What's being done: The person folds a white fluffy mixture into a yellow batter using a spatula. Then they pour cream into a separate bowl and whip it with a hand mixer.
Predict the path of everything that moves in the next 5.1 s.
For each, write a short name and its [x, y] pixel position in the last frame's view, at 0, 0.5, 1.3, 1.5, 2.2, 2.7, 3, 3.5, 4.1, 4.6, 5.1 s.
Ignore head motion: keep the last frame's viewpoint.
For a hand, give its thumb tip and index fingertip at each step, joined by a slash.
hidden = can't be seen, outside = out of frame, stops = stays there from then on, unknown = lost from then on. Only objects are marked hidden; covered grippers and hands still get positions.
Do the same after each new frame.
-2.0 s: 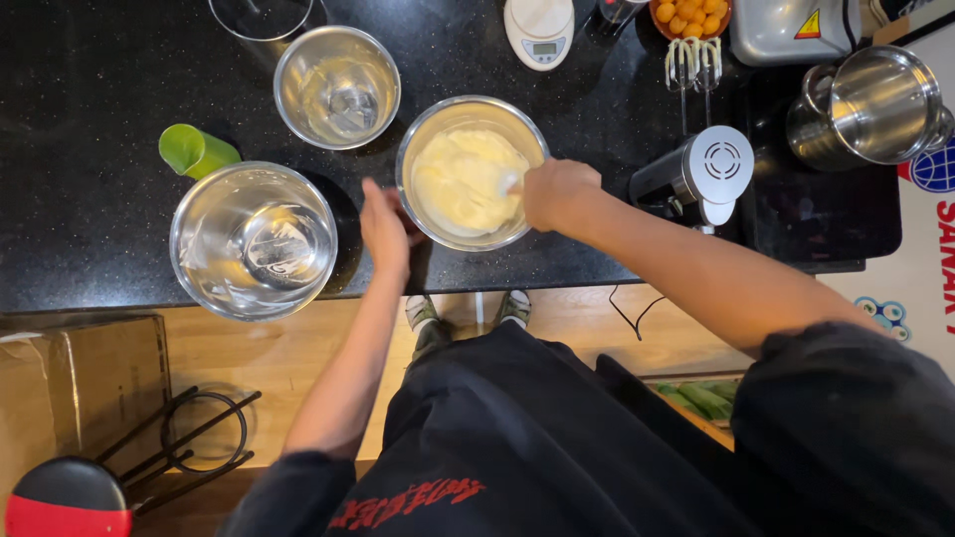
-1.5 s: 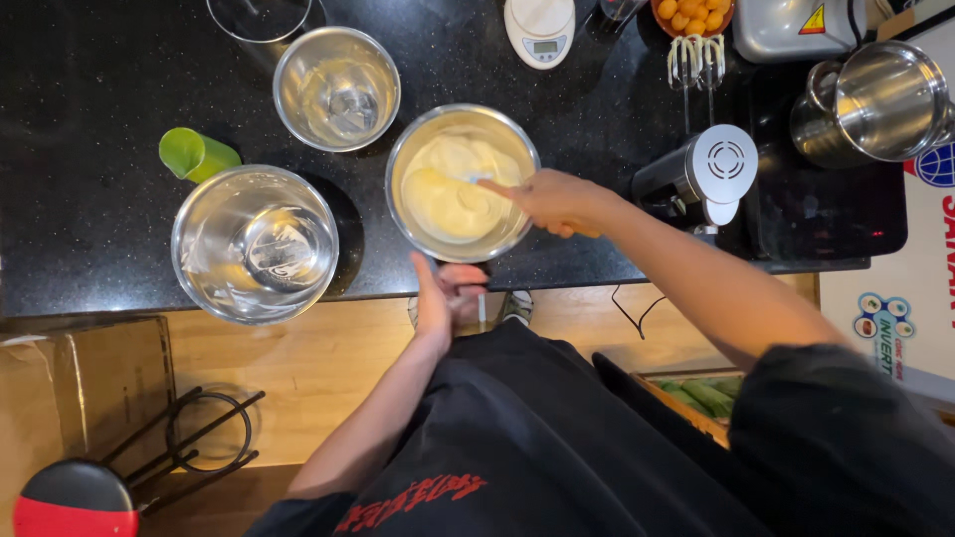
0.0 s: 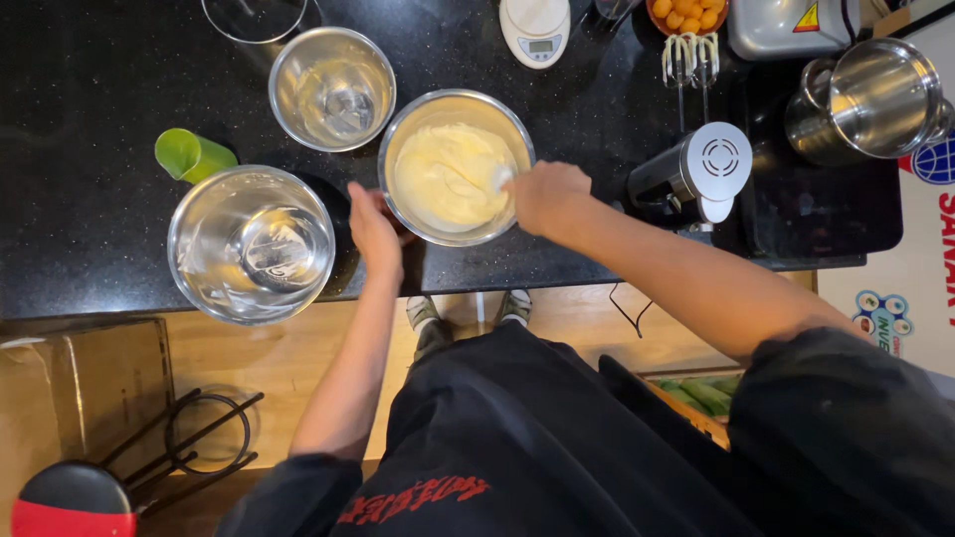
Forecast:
wooden-handled spatula: [510, 182] [497, 182] [511, 180] [520, 209] [517, 194] [515, 175] [501, 230] [511, 181] [492, 186] [483, 221] [504, 180]
left hand: [352, 183]/[390, 196] [403, 250]/[468, 257] [374, 224]/[427, 237] [355, 161]/[398, 186] [356, 153]/[397, 176] [384, 220]/[435, 233] [356, 156]/[399, 190] [351, 189]/[398, 207] [404, 248]/[467, 259] [362, 163]/[401, 197] [352, 149]/[389, 169]
right hand: [505, 190]/[527, 202] [492, 169]/[510, 201] [523, 190]/[508, 188] [531, 221]/[543, 211] [527, 208]/[542, 198] [493, 165]/[538, 210] [507, 229]/[528, 231] [519, 190]/[524, 196] [497, 184]/[514, 213] [498, 232]/[511, 243] [524, 203]/[543, 193]

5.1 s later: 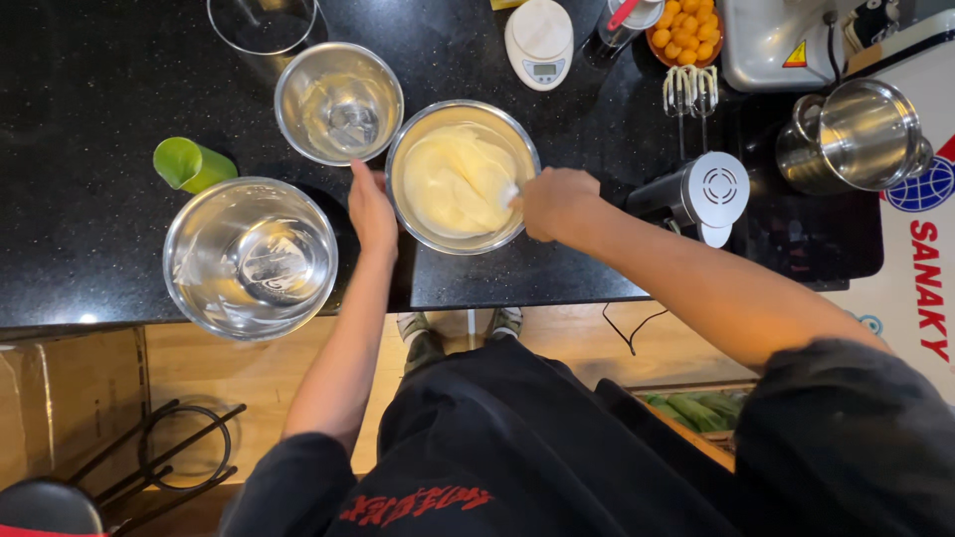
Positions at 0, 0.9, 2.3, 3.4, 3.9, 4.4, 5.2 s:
steel bowl of yellow batter: [463, 178] [476, 180] [463, 166] [345, 199] [256, 207] stops
wooden-handled spatula: [516, 198] [505, 236] [315, 229] stops
large steel bowl with white residue: [251, 258] [251, 258] [228, 253] [99, 249] stops
small steel bowl: [339, 104] [339, 104] [339, 104] outside [437, 22] [504, 82] [515, 91]
white digital kitchen scale: [539, 45] [539, 45] [539, 45] [539, 45] [530, 36] [515, 158] [513, 157]
yellow cream carton: [504, 4] [504, 4] [504, 4] [504, 4] [504, 4] [504, 4] outside
left hand: [354, 160]/[390, 180] [363, 153]/[402, 190] [259, 314]/[263, 331] [260, 34]/[267, 49] [381, 60]/[387, 79] [447, 107]/[449, 125] outside
right hand: [526, 219]/[544, 209] [514, 243]/[529, 242] [480, 231]/[500, 241] [439, 300]/[439, 280] [497, 52]/outside [499, 195]/[548, 136] [531, 202]/[551, 179]

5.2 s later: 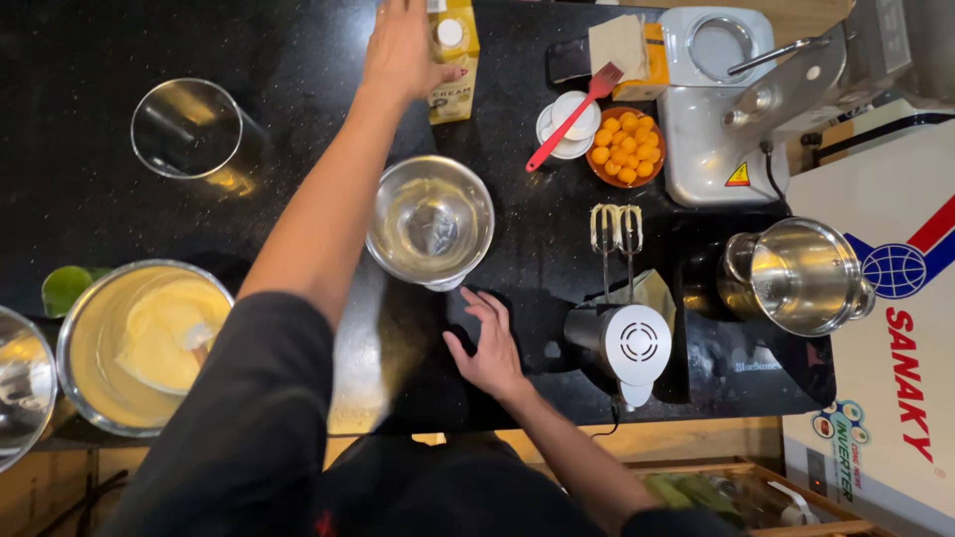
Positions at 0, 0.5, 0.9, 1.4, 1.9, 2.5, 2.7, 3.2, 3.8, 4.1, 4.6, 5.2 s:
yellow cream carton: [452, 63] [490, 146] [535, 243] [517, 252] [515, 250] [509, 249] [510, 249] [514, 252] [515, 247] [510, 249] [519, 249] [510, 241]
white carton cap: [449, 33] [462, 103] [491, 251] [411, 219] [372, 204] [381, 216] [395, 221] [411, 223] [418, 226] [412, 223] [415, 228] [421, 236]
right hand: [447, 334]/[467, 312] [503, 276]/[561, 219] [496, 325]/[527, 222] [483, 344]/[523, 235] [501, 330]/[525, 235] [482, 326]/[516, 233] [482, 326]/[517, 232] [486, 327]/[520, 235] [481, 330]/[514, 233] [475, 331]/[508, 232] [491, 330]/[519, 234] [477, 326]/[503, 224]

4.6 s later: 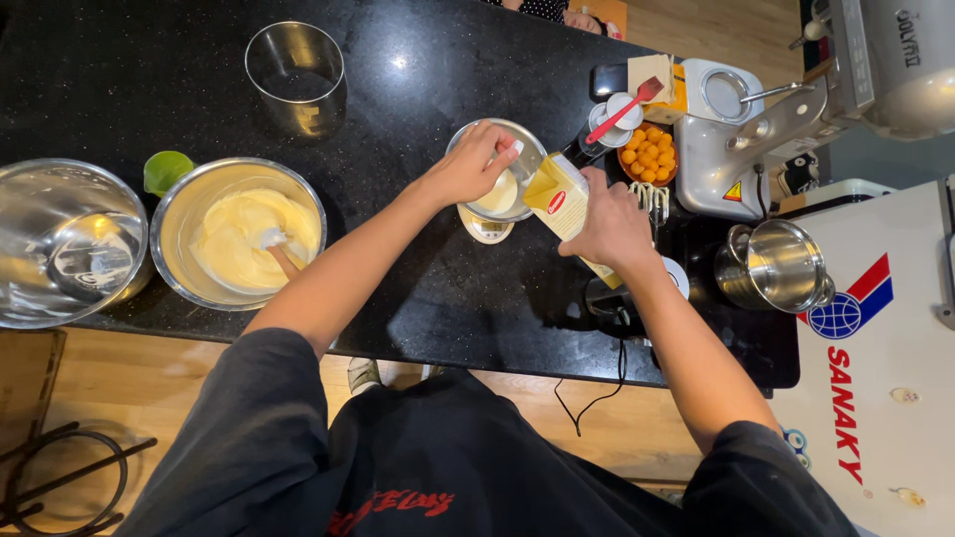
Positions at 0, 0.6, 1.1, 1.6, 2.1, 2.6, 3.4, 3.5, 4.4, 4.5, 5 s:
small steel bowl: [497, 172] [497, 172] [497, 172] [497, 172] [497, 172] [505, 158] [549, 258] [555, 261] [586, 279] [589, 280] [594, 282]
yellow cream carton: [567, 207] [570, 190] [567, 160] [568, 130] [506, 13] [495, 70] stops
white carton cap: [518, 146] [530, 145] [560, 110] [616, 43] outside outside hidden hidden hidden hidden hidden
electric hand mixer: [621, 295] [621, 295] [621, 295] [621, 295] [621, 295] [621, 295] [663, 296] [681, 308] [640, 299] [642, 300] [649, 296]
left hand: [518, 156]/[508, 152] [528, 156]/[522, 149] [549, 119]/[523, 133] [575, 74]/[560, 68] [478, 54]/[453, 24] [451, 177]/[447, 188] [494, 264]/[487, 273] [502, 262]/[494, 270] [544, 265]/[534, 273] stops
right hand: [552, 253]/[587, 177] [555, 234]/[589, 153] [564, 200]/[599, 114] [583, 169]/[575, 78] [502, 38]/outside [551, 130]/[580, 128] [641, 321]/[666, 311] [668, 344]/[685, 335] [649, 272]/[663, 300] [652, 272]/[666, 298] [660, 269]/[671, 294]

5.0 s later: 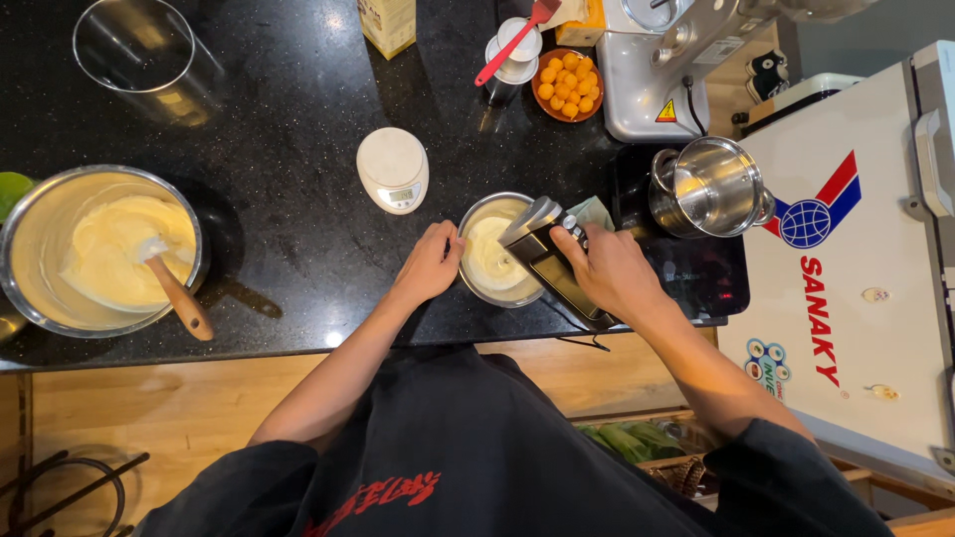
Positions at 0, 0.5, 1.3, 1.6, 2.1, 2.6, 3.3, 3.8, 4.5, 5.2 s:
left hand: [462, 239]/[454, 248] [461, 240]/[454, 248] [464, 241]/[455, 250] [464, 241]/[455, 249] [463, 241]/[455, 250] [463, 242]/[454, 250] [456, 240]/[450, 248] [471, 249]/[462, 256] [425, 234]/[412, 243] [440, 229]/[416, 232]
right hand: [556, 229]/[582, 252] [564, 229]/[582, 249] [575, 218]/[577, 258] [575, 217]/[575, 258] [573, 216]/[572, 257] [572, 217]/[571, 259] [569, 214]/[570, 259] [582, 216]/[584, 262] [580, 222]/[584, 269] [575, 220]/[582, 269]

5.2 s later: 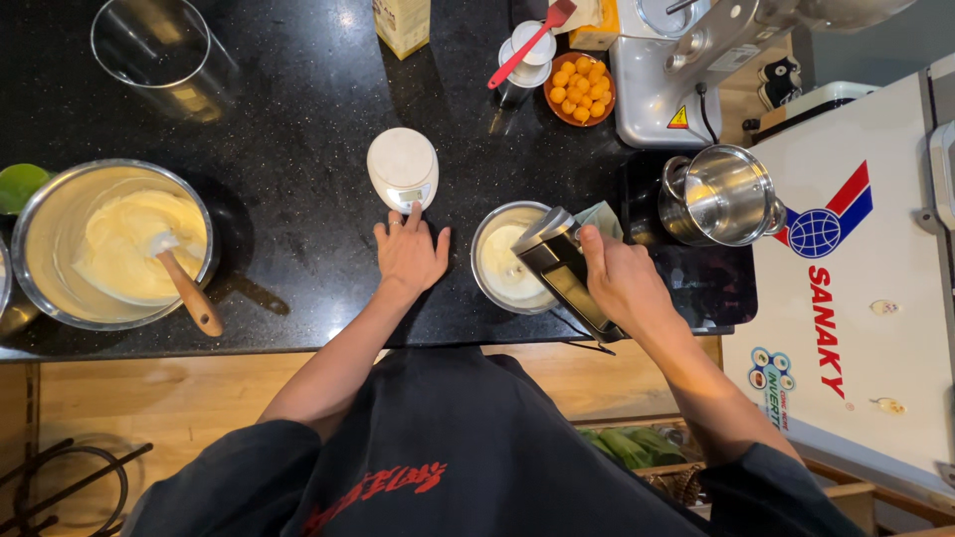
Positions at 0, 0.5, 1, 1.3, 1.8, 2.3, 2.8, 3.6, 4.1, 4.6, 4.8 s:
white digital kitchen scale: [403, 169] [404, 165] [440, 196] [456, 215] [449, 209] stops
electric hand mixer: [569, 268] [568, 270] [572, 273] [573, 273] [568, 269] [559, 259] [559, 263] [556, 265] [545, 247] [528, 270] [534, 263]
black smartphone: hidden hidden hidden hidden hidden hidden hidden hidden outside [533, 5] [523, 26]
left hand: [448, 229]/[424, 231] [426, 210]/[407, 198] [453, 217]/[421, 162] [468, 224]/[456, 216] [475, 221]/[468, 232] [471, 217]/[463, 228] [472, 218]/[463, 229] [459, 178]/[450, 196] [473, 4]/[485, 14] [522, 39]/outside [520, 51]/outside
right hand: [586, 226]/[590, 275] [583, 230]/[587, 277] [591, 235]/[592, 280] [592, 233]/[595, 281] [564, 250]/[593, 276] [540, 254]/[579, 265] [557, 241]/[585, 270] [559, 244]/[580, 273] [548, 248]/[576, 275] [534, 286]/[561, 298] [542, 278]/[560, 288]

